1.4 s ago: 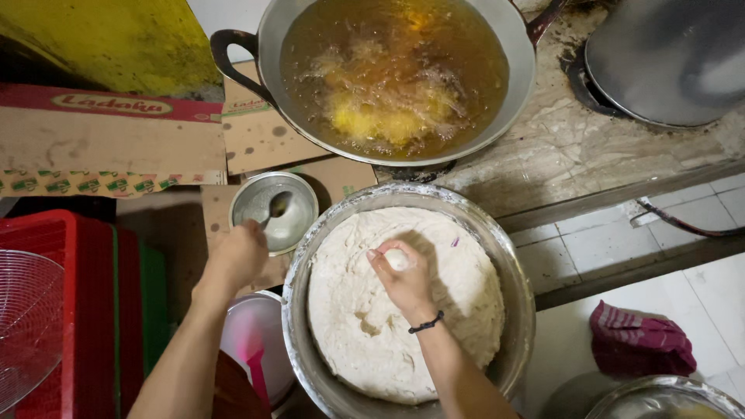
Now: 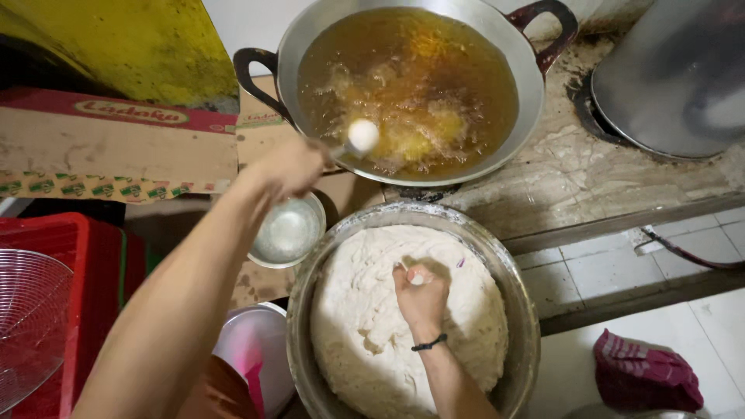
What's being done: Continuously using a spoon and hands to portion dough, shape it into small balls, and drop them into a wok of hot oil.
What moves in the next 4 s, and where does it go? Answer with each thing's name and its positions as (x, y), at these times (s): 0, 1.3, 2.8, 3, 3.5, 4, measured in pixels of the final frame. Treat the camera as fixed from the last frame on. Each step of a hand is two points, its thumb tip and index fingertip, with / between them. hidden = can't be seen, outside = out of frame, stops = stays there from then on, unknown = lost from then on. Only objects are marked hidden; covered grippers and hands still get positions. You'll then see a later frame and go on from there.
metal spoon: (345, 148) (276, 238) (311, 218) (369, 244) (374, 253) (355, 242)
left hand: (335, 179)/(336, 194) (260, 258)/(263, 257) (288, 259)/(287, 246) (331, 291)/(337, 270) (344, 300)/(342, 289) (323, 286)/(328, 276)
right hand: (396, 262)/(405, 278) (390, 274)/(393, 263) (373, 273)/(381, 271) (375, 266)/(377, 270) (380, 270)/(380, 262) (376, 269)/(383, 260)

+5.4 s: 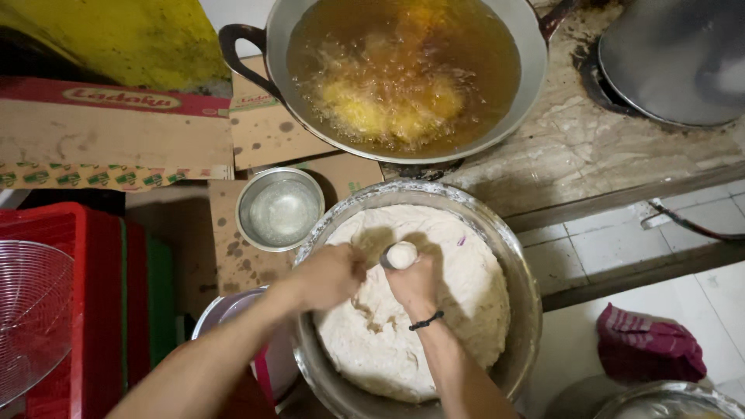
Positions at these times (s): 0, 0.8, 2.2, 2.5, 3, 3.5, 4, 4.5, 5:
metal spoon: (383, 260) (316, 77) (278, 223) (272, 219) (359, 221) (382, 249) (362, 130) (333, 38) (253, 177)
dough ball: (402, 254) (320, 76) hidden hidden hidden hidden hidden hidden hidden
dough ball: hidden hidden (403, 245) (400, 251) (397, 252) (399, 248) (385, 116) (349, 49) hidden
left hand: (352, 285)/(360, 284) (302, 94)/(298, 98) (268, 242)/(265, 246) (258, 245)/(257, 245) (329, 268)/(333, 260) (349, 285)/(353, 281) (321, 153)/(354, 158) (309, 52)/(318, 73) (229, 220)/(238, 218)
right hand: (380, 257)/(396, 257) (407, 240)/(414, 245) (374, 242)/(384, 232) (372, 246)/(386, 240) (364, 250)/(381, 244) (382, 255)/(387, 258) (388, 238)/(403, 258) (408, 231)/(418, 233) (324, 305)/(326, 296)

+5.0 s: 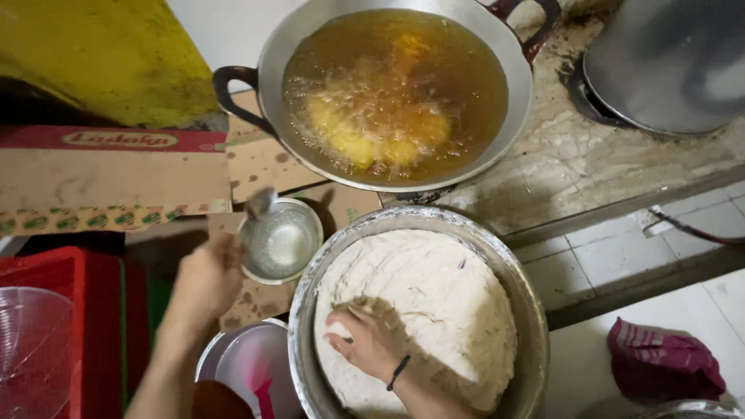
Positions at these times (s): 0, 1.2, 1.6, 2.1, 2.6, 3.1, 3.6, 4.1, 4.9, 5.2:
metal spoon: (256, 209) (287, 251) (300, 231) (386, 273) (389, 249) (415, 132) (279, 208) (281, 252) (280, 234) (283, 243)
dough ball: hidden (404, 275) (402, 278) (405, 273) (414, 246) (426, 151) hidden hidden hidden hidden
left hand: (233, 254)/(242, 251) (275, 269)/(272, 273) (285, 266)/(284, 261) (353, 318)/(359, 301) (360, 265)/(373, 274) (401, 151)/(402, 157) (255, 245)/(264, 243) (271, 273)/(268, 275) (266, 257)/(267, 260) (268, 266)/(270, 267)
right hand: (329, 336)/(331, 326) (371, 275)/(384, 269) (373, 278)/(383, 274) (384, 277)/(389, 281) (393, 271)/(402, 282) (415, 274)/(428, 257) (347, 337)/(363, 328) (386, 269)/(395, 265) (366, 284)/(380, 269) (366, 289)/(382, 276)

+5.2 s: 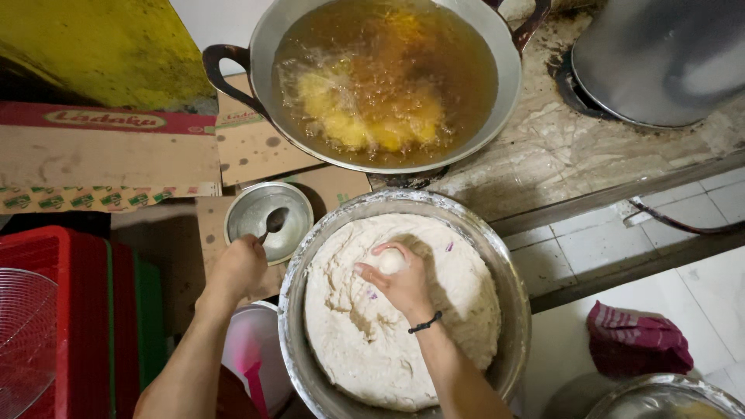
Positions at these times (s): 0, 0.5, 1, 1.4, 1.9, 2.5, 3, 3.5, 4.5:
metal spoon: (272, 223) (306, 216) (378, 251) (393, 240) (441, 106) (262, 207) (269, 227) (277, 207) (404, 167)
dough ball: (391, 261) (391, 259) (395, 252) (413, 233) (449, 116) hidden hidden hidden hidden
dough ball: hidden hidden hidden hidden hidden hidden (406, 252) (404, 254) (426, 154)
left hand: (258, 246)/(260, 248) (286, 269)/(284, 258) (355, 291)/(358, 276) (366, 246)/(368, 261) (430, 128)/(428, 132) (249, 237)/(246, 248) (260, 250)/(257, 258) (264, 236)/(262, 235) (373, 187)/(384, 189)
right hand: (356, 267)/(371, 254) (360, 262)/(373, 249) (381, 257)/(393, 253) (389, 252)/(394, 246) (411, 244)/(420, 245) (351, 307)/(356, 307) (378, 248)/(390, 244) (374, 253)/(390, 242) (389, 250)/(397, 265)

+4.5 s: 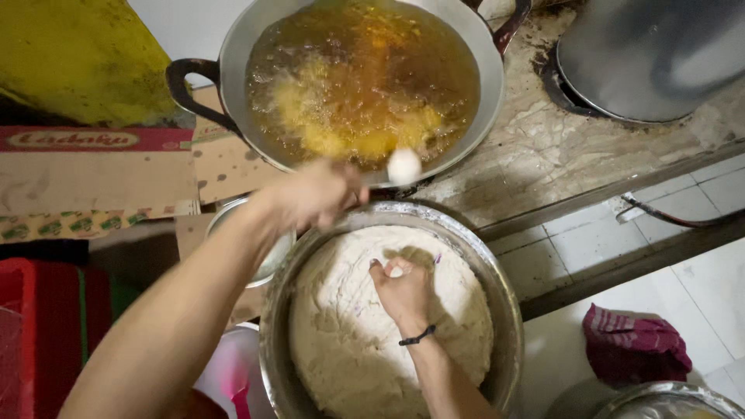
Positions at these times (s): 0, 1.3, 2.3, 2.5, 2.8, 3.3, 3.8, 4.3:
metal spoon: (382, 182) (253, 247) (302, 227) (374, 263) (373, 271) (392, 141) (412, 92) (231, 204)
dough ball: hidden hidden (390, 270) (396, 266) (392, 266) (413, 129) hidden hidden
left hand: (350, 204)/(363, 204) (241, 270)/(239, 275) (281, 293)/(281, 284) (335, 321)/(347, 286) (340, 308)/(340, 312) (375, 157)/(370, 176) (388, 121)/(385, 123) (205, 250)/(215, 256)
right hand: (374, 264)/(383, 280) (399, 268)/(396, 274) (361, 266)/(370, 255) (377, 271)/(382, 267) (376, 270)/(381, 272) (377, 254)/(386, 268) (374, 286)/(379, 263) (377, 338)/(372, 337)

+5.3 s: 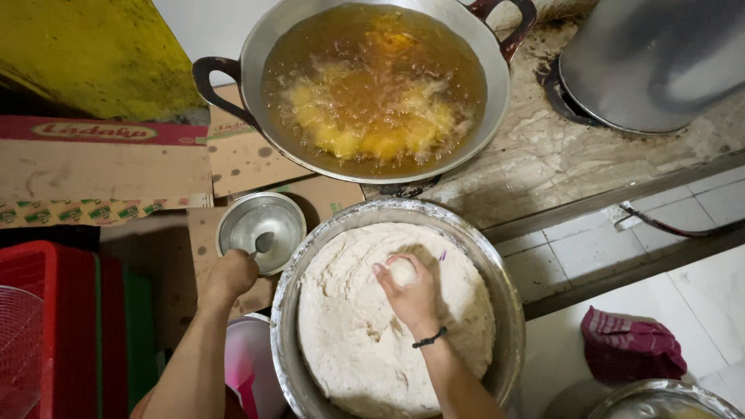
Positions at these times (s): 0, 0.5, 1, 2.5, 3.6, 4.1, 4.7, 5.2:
metal spoon: (262, 244) (261, 236) (380, 268) (378, 112) (264, 244) (265, 240) (374, 266) (373, 275)
left hand: (253, 259)/(248, 270) (246, 258)/(251, 257) (346, 314)/(354, 290) (362, 144)/(351, 160) (251, 263)/(250, 263) (248, 257)/(251, 255) (339, 315)/(346, 296) (342, 281)/(355, 299)
right hand: (372, 269)/(386, 264) (364, 279)/(378, 270) (378, 273)/(381, 273) (348, 292)/(333, 310) (372, 281)/(374, 267) (363, 275)/(370, 270) (377, 273)/(381, 271) (374, 272)/(386, 272)

